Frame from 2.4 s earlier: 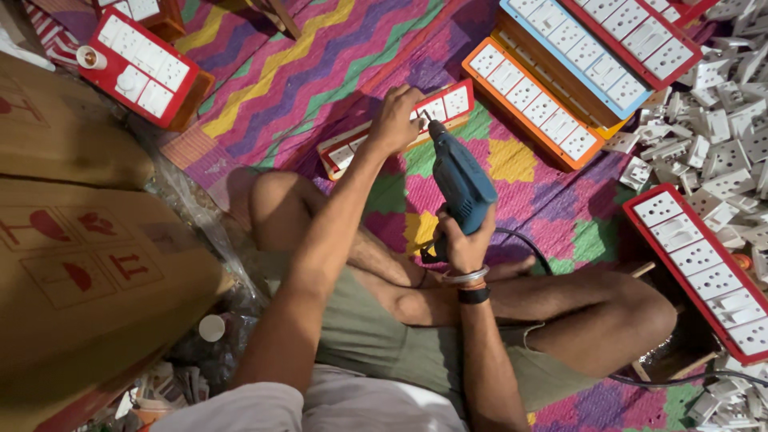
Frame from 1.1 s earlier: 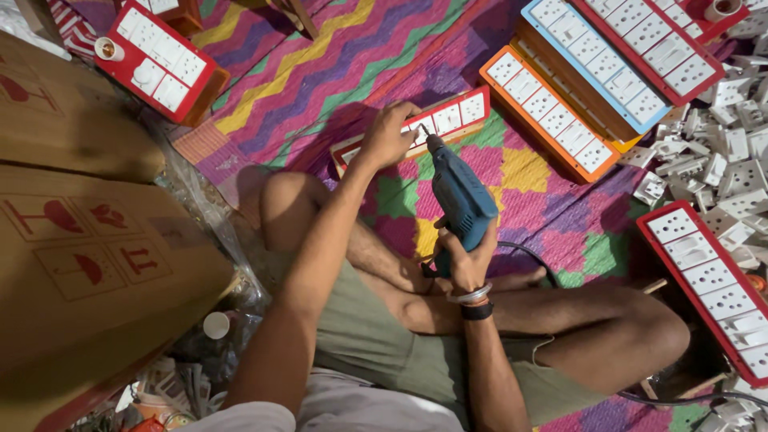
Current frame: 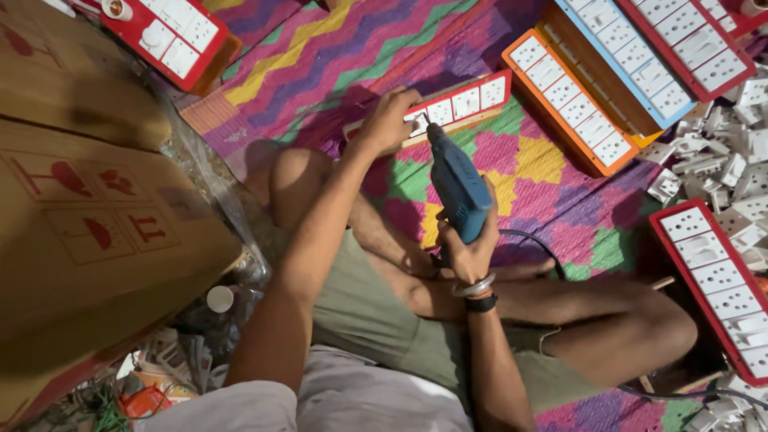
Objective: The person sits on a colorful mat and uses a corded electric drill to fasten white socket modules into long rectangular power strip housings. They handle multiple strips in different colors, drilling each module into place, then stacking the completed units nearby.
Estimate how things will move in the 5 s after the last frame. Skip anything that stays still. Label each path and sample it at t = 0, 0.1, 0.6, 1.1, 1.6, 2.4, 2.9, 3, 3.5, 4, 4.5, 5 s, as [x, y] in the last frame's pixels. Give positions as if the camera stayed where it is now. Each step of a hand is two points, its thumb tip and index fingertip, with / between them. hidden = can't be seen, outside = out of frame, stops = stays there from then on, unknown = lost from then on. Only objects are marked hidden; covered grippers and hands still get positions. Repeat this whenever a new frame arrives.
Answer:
blue corded electric drill: [460, 188] [456, 191] [446, 190] [434, 194] [423, 194] [415, 196] [414, 195] [412, 198] [394, 204] [399, 204] [386, 205] [490, 191]
left hand: [415, 124]/[416, 107] [414, 124]/[415, 106] [412, 122]/[413, 107] [396, 132]/[396, 113] [392, 129]/[394, 112] [379, 135]/[377, 118] [377, 136]/[377, 120] [376, 136]/[378, 119] [358, 138]/[364, 123] [356, 137]/[362, 126] [358, 142]/[361, 130] [388, 142]/[377, 106]
right hand: [444, 227]/[486, 182] [443, 228]/[481, 179] [439, 228]/[472, 179] [432, 237]/[458, 186] [424, 231]/[444, 178] [416, 237]/[436, 184] [417, 238]/[434, 183] [416, 234]/[433, 182] [402, 249]/[413, 193] [405, 244]/[420, 188] [397, 246]/[406, 189] [472, 224]/[495, 196]

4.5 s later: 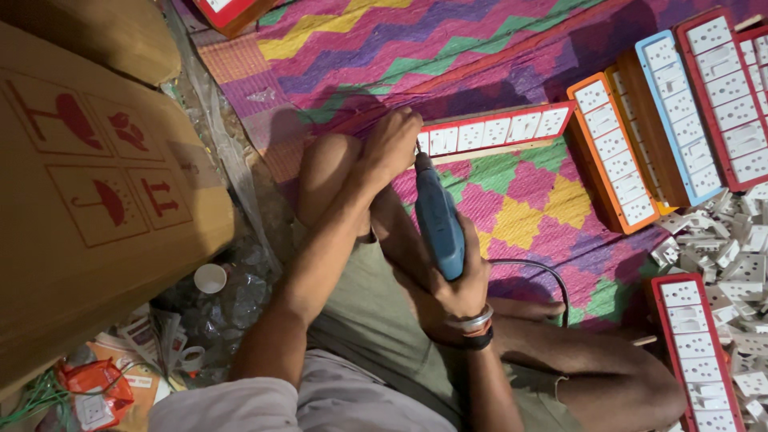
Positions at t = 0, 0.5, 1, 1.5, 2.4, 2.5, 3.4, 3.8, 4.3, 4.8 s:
blue corded electric drill: [439, 223] [540, 234] [584, 261] [574, 266] [564, 241] [562, 243] [565, 240] [562, 240] [559, 236] [548, 236]
red power strip panel with white sockets: [478, 134] [480, 135] [518, 120] [460, 130] [452, 139] [459, 145] [457, 149] [460, 142] [470, 142] [466, 135]
left hand: [405, 141]/[413, 130] [435, 150]/[434, 111] [587, 97]/[609, 88] [398, 134]/[393, 115] [509, 143]/[525, 122] [517, 146]/[533, 124] [518, 147]/[534, 129] [504, 145]/[515, 124] [510, 146]/[524, 126] [495, 138]/[510, 115]
right hand: [437, 265]/[467, 214] [515, 262]/[542, 240] [567, 273]/[561, 269] [556, 278]/[565, 267] [545, 266]/[555, 248] [541, 262]/[545, 242] [540, 261]/[553, 244] [538, 266]/[543, 244] [535, 260]/[543, 243] [523, 262]/[549, 243]

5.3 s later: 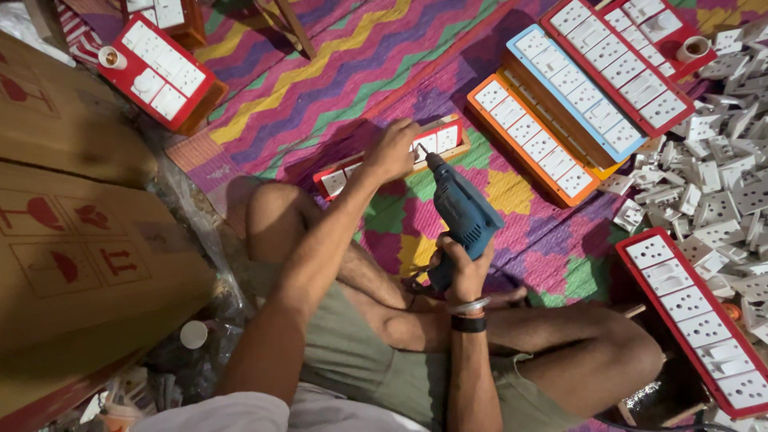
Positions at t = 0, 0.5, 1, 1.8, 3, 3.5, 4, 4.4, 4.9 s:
blue corded electric drill: [463, 212] [455, 218] [453, 216] [438, 226] [409, 223] [398, 222] [400, 219] stops
left hand: [413, 152]/[416, 135] [397, 160]/[403, 143] [400, 161]/[403, 142] [380, 170]/[383, 156] [361, 185]/[360, 160] [352, 178]/[352, 165] [355, 179]/[351, 161] stops
right hand: [445, 239]/[461, 221] [441, 250]/[454, 229] [439, 247]/[450, 227] [427, 255]/[438, 229] [398, 257]/[417, 230] [388, 259]/[402, 228] stops

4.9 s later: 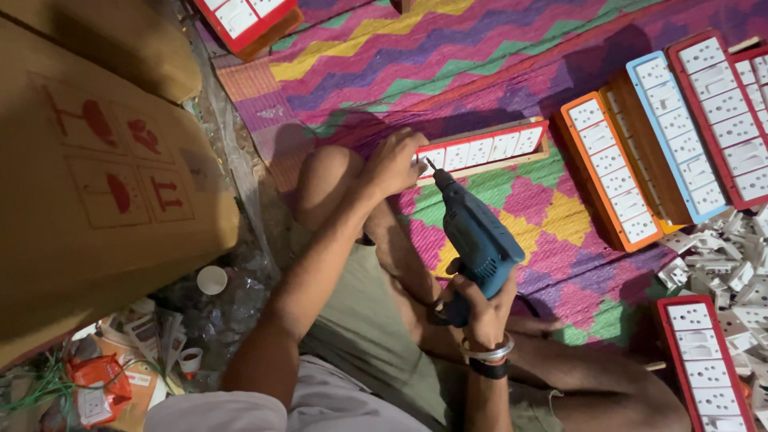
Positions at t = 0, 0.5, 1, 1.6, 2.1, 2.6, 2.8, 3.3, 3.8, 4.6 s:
blue corded electric drill: [479, 238] [480, 237] [480, 235] [477, 233] [470, 234] [464, 235] [465, 234] [453, 238] [561, 257] [569, 304]
red power strip panel with white sockets: [462, 152] [465, 154] [463, 151] [463, 150] [466, 149] [460, 149] [462, 150] [459, 156] [443, 159] [489, 179]
left hand: [423, 166]/[424, 148] [425, 163]/[424, 144] [424, 163]/[422, 145] [422, 163]/[418, 149] [411, 167]/[411, 148] [407, 165]/[407, 147] [406, 168]/[405, 151] [399, 166]/[403, 153] [406, 162]/[395, 153] [448, 167]/[446, 159]
right hand: [457, 278]/[480, 248] [458, 277]/[477, 247] [459, 275]/[478, 247] [456, 271]/[472, 252] [450, 276]/[465, 253] [446, 278]/[464, 244] [445, 278]/[468, 241] [441, 280]/[474, 228] [538, 285]/[541, 262] [545, 307]/[543, 300]

